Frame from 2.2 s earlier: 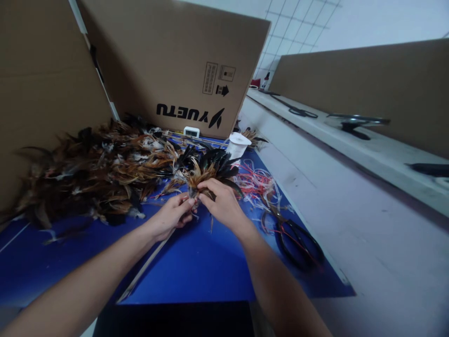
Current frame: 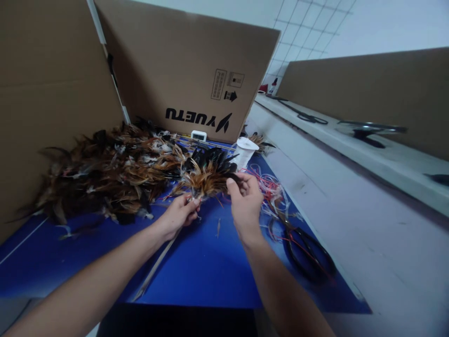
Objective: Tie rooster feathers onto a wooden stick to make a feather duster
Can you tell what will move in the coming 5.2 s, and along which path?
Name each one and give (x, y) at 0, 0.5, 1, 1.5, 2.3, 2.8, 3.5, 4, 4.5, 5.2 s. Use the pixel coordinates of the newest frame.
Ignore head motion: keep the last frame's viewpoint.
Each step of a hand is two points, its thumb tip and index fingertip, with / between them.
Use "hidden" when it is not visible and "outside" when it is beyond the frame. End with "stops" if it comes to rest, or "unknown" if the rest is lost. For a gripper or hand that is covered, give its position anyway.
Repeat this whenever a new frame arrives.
wooden stick with feather head: (196, 199) (195, 206) (194, 212) (194, 197) (201, 200) (202, 201) (194, 194) (193, 194) (189, 190) (184, 189)
brown feather tuft with grey base: hidden (136, 202) (139, 197) (221, 191) (215, 189) (213, 190) hidden hidden hidden hidden
right hand: (230, 180)/(233, 177) (147, 215)/(152, 210) (157, 203)/(152, 201) (213, 203)/(216, 203) (209, 201)/(212, 204) (207, 202)/(211, 206) (215, 198)/(218, 198) (203, 205)/(208, 193) (213, 197)/(217, 194) (219, 202)/(216, 197)

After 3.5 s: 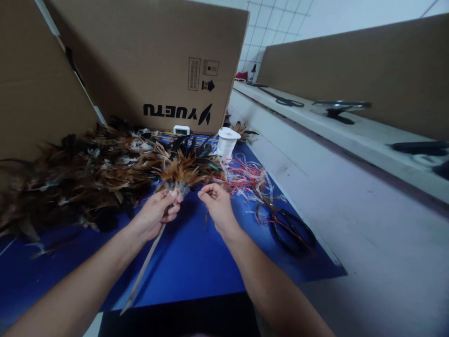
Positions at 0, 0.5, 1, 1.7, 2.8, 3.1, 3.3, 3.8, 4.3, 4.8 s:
wooden stick with feather head: (175, 192) (173, 191) (169, 189) (163, 187) (168, 193) (174, 206) (178, 207) (181, 204) (183, 208) (185, 209)
small brown feather tuft: hidden hidden hidden hidden hidden hidden hidden (141, 182) (146, 180) (186, 197)
white binding string: (197, 190) (189, 193) (191, 191) (193, 191) hidden hidden hidden hidden (211, 213) (211, 213)
left hand: (181, 191)/(180, 201) (176, 188)/(177, 198) (173, 185)/(172, 195) (171, 185)/(170, 194) (177, 191)/(173, 201) (181, 202)/(182, 205) (185, 200)/(187, 205) (191, 206)/(187, 211) (191, 203)/(187, 211) (194, 205)/(189, 215)
right hand: (198, 192)/(201, 192) (184, 201)/(190, 189) (195, 192)/(200, 188) (203, 196)/(200, 192) (177, 195)/(170, 191) (136, 192)/(129, 192) (144, 188)/(143, 190) (151, 191)/(147, 190) (152, 183)/(149, 185) (187, 191)/(181, 200)

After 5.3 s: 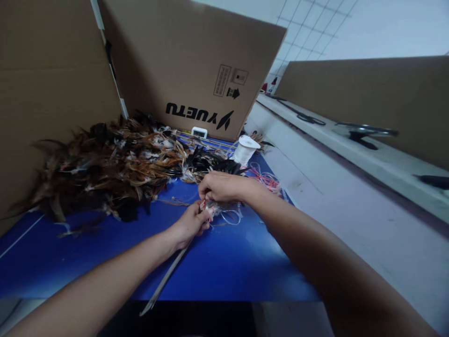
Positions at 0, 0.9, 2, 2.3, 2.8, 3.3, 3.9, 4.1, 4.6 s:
fluffy tan feather tuft: hidden hidden hidden hidden (172, 187) (169, 192) (194, 158) (231, 172) (225, 197)
right hand: (209, 197)/(204, 202) (209, 200)/(205, 202) (165, 189)/(158, 191) (163, 185)/(160, 188) (179, 172)/(177, 170) (174, 205)/(178, 195) (199, 178)/(200, 173) (220, 193)/(221, 189) (217, 211)/(217, 212)

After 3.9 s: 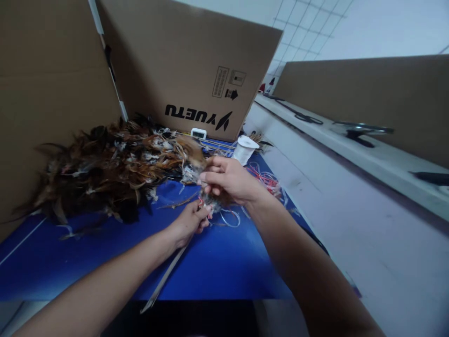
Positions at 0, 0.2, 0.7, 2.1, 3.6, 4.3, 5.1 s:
wooden stick with feather head: (206, 209) (205, 203) (207, 202) (208, 206) (199, 198) (201, 198) (207, 206)
fluffy tan feather tuft: (194, 159) (231, 172) (225, 197) (223, 196) hidden hidden hidden
white binding string: (230, 218) (230, 218) hidden hidden (218, 213) (222, 215) (228, 221)
left hand: (216, 205)/(209, 211) (213, 200)/(207, 208) (211, 197)/(208, 204) (219, 204)/(212, 210) (207, 194)/(205, 201) (206, 196)/(205, 201) (211, 201)/(210, 207)
right hand: (199, 179)/(200, 174) (220, 193)/(221, 189) (217, 210)/(217, 211) (215, 208)/(217, 204) (222, 214)/(219, 210) (227, 214)/(219, 212) (218, 201)/(220, 197)

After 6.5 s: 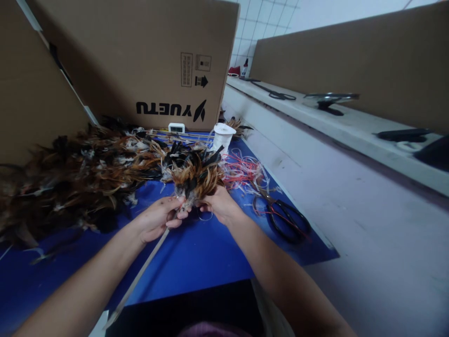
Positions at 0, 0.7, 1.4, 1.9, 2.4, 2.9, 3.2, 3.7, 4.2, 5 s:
wooden stick with feather head: (184, 203) (183, 201) (181, 200) (181, 201) (169, 192) (164, 188) (162, 187) (163, 186) (165, 188) (166, 190)
white binding string: (204, 214) (203, 214) (201, 213) (200, 211) (195, 199) (183, 192) (179, 193) (183, 198) (178, 193) (172, 192)
left hand: (187, 201)/(189, 206) (187, 200)/(187, 204) (185, 199)/(185, 203) (184, 200)/(186, 204) (172, 191)/(176, 194) (166, 187)/(170, 190) (164, 186)/(169, 190) (163, 186)/(168, 188) (166, 187)/(169, 191) (173, 194)/(170, 191)
right hand: (190, 195)/(197, 190) (190, 192)/(196, 188) (187, 197)/(195, 190) (186, 198)/(194, 190) (203, 195)/(202, 187) (180, 200)/(181, 194) (184, 203)/(183, 202) (179, 185)/(182, 188) (180, 196)/(175, 197) (173, 193)/(177, 200)

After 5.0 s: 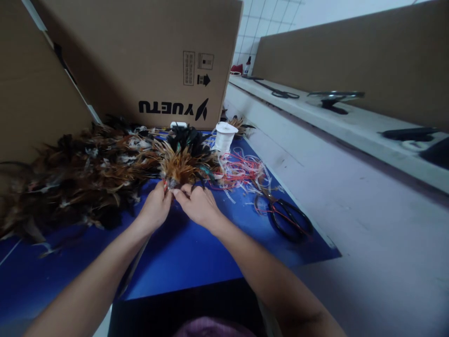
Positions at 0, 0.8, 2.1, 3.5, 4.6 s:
wooden stick with feather head: (169, 188) (184, 187) (184, 188) stops
white binding string: (175, 190) (189, 191) stops
left hand: (176, 192)/(173, 189) (184, 193)/(180, 180) (186, 184)/(181, 183) (194, 185)/(191, 195) (193, 186)/(187, 196)
right hand: (176, 191)/(179, 198) (186, 191)/(195, 200) (187, 187)/(190, 198) (188, 189)/(193, 197) (193, 193)/(192, 196)

